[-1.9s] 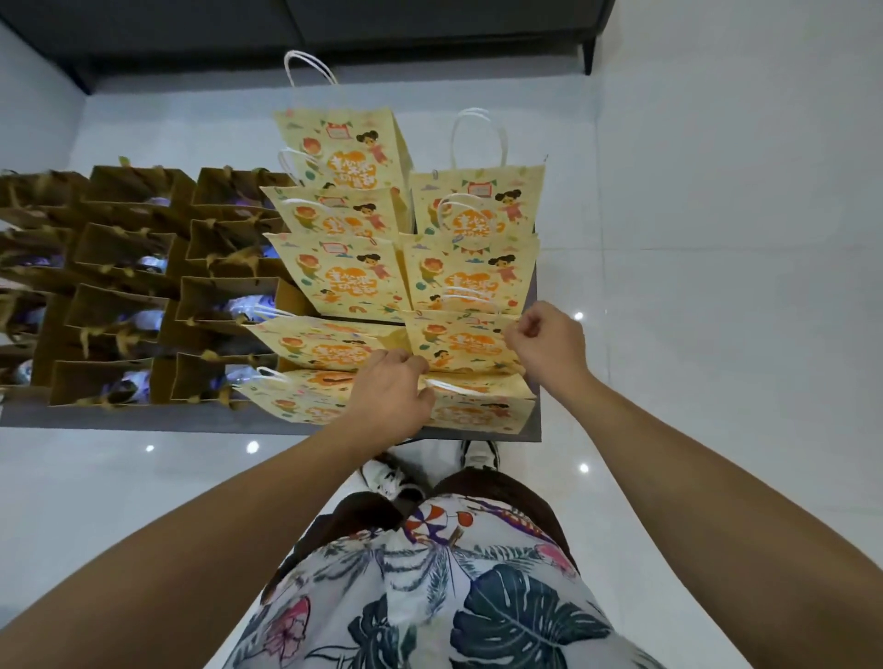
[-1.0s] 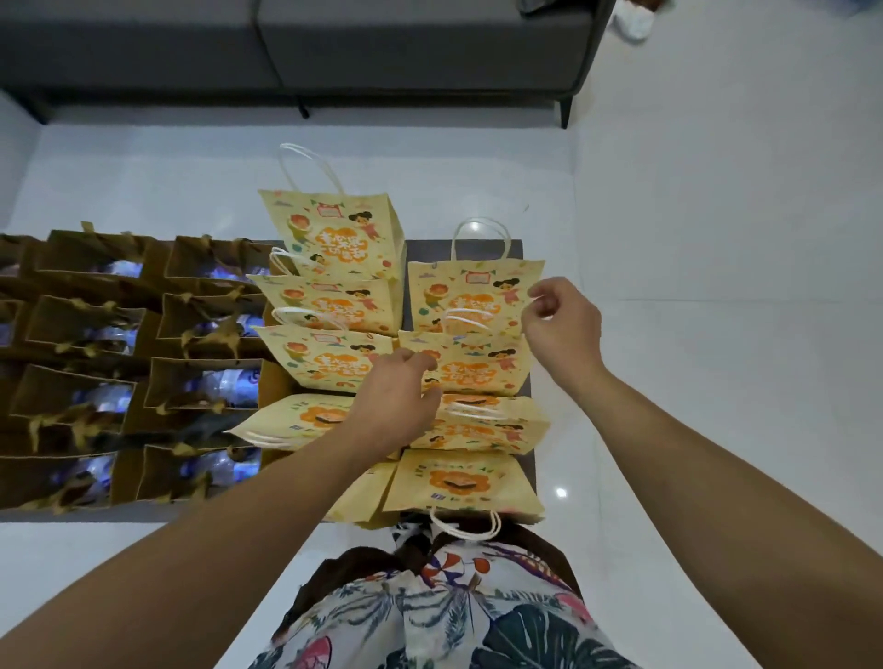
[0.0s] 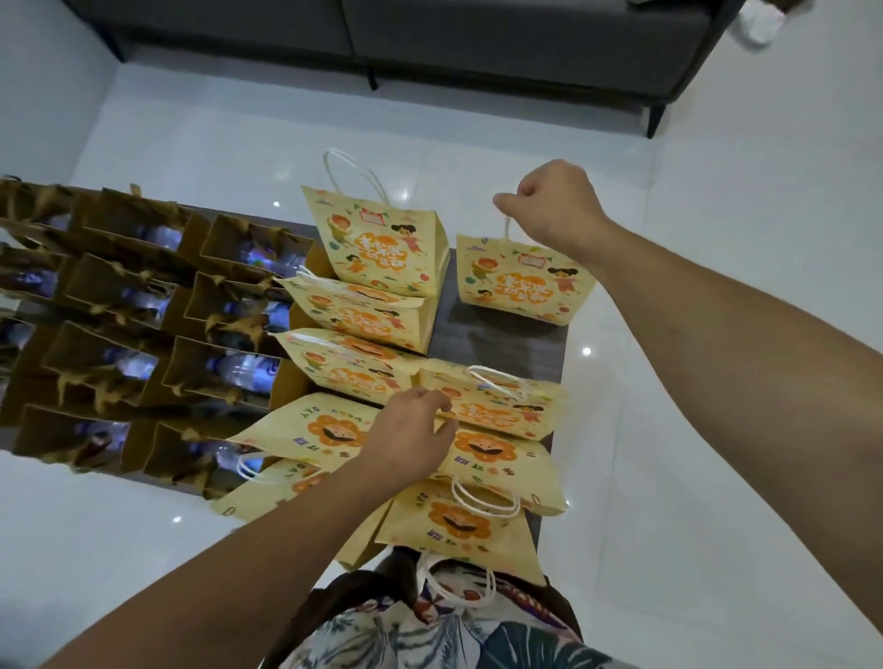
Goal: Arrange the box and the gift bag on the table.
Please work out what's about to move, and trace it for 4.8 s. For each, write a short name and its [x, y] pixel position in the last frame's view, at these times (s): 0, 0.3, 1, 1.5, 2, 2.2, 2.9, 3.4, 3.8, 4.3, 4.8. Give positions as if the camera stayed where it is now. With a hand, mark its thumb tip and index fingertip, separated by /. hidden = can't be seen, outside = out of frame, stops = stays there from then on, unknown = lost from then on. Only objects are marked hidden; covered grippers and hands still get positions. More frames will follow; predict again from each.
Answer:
yellow cartoon gift bag: [521, 280] [510, 267] [503, 264] stops
yellow cartoon gift bag: [494, 400] [492, 402] [487, 439] [487, 439] [487, 439] [487, 439] [487, 439] [487, 439] [513, 471] [522, 503] [530, 501]
yellow cartoon gift bag: [497, 462] [497, 462] [485, 490] [468, 552] [468, 552] [463, 558] [533, 581] [700, 553] [625, 425] [567, 368] [537, 356]
yellow cartoon gift bag: [459, 527] [459, 527] [459, 527] [457, 530] [455, 562] [471, 539] stops
left hand: [456, 414]/[452, 396] [452, 425]/[446, 405] [407, 510]/[439, 463] [374, 579]/[398, 543] [407, 601]/[430, 550] [407, 593]/[429, 549] [454, 511]/[469, 472] [488, 424]/[503, 350] [507, 473]/[501, 471] [523, 504]/[519, 503] [528, 512]/[519, 521]
right hand: [504, 192]/[525, 226] [503, 178]/[522, 207] [546, 560]/[532, 542] [491, 566]/[492, 562] [417, 620]/[450, 655] [475, 593]/[492, 581] [606, 539]/[642, 605] [805, 476]/[819, 522] [694, 341]/[705, 375] [585, 266]/[611, 293] [537, 262]/[567, 278]

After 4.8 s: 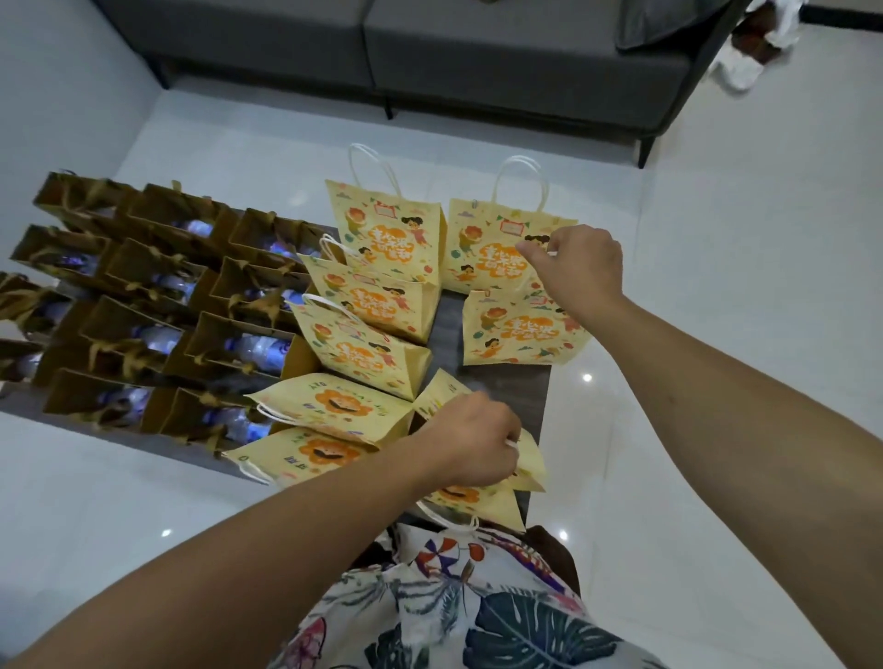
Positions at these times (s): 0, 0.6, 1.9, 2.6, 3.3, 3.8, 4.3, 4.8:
yellow cartoon gift bag: [513, 448] [524, 413] [477, 466] [476, 504] [436, 573] [455, 521] [470, 479] [482, 458]
yellow cartoon gift bag: [524, 328] [505, 316] [474, 317] stops
yellow cartoon gift bag: [476, 502] [476, 502] [439, 493] [503, 560] [683, 598] [540, 418] [489, 374] [486, 360]
left hand: [509, 441]/[501, 453] [535, 429]/[532, 432] [494, 439]/[472, 441] [470, 477]/[464, 472] [462, 504]/[461, 507] [475, 462]/[469, 475] [473, 424]/[476, 432] [484, 415]/[489, 429]
right hand: [521, 232]/[548, 251] [485, 227]/[511, 248] [405, 566]/[435, 520] [502, 595]/outside [785, 640]/outside [541, 399]/[585, 443] [462, 317]/[495, 351] [469, 299]/[500, 333]

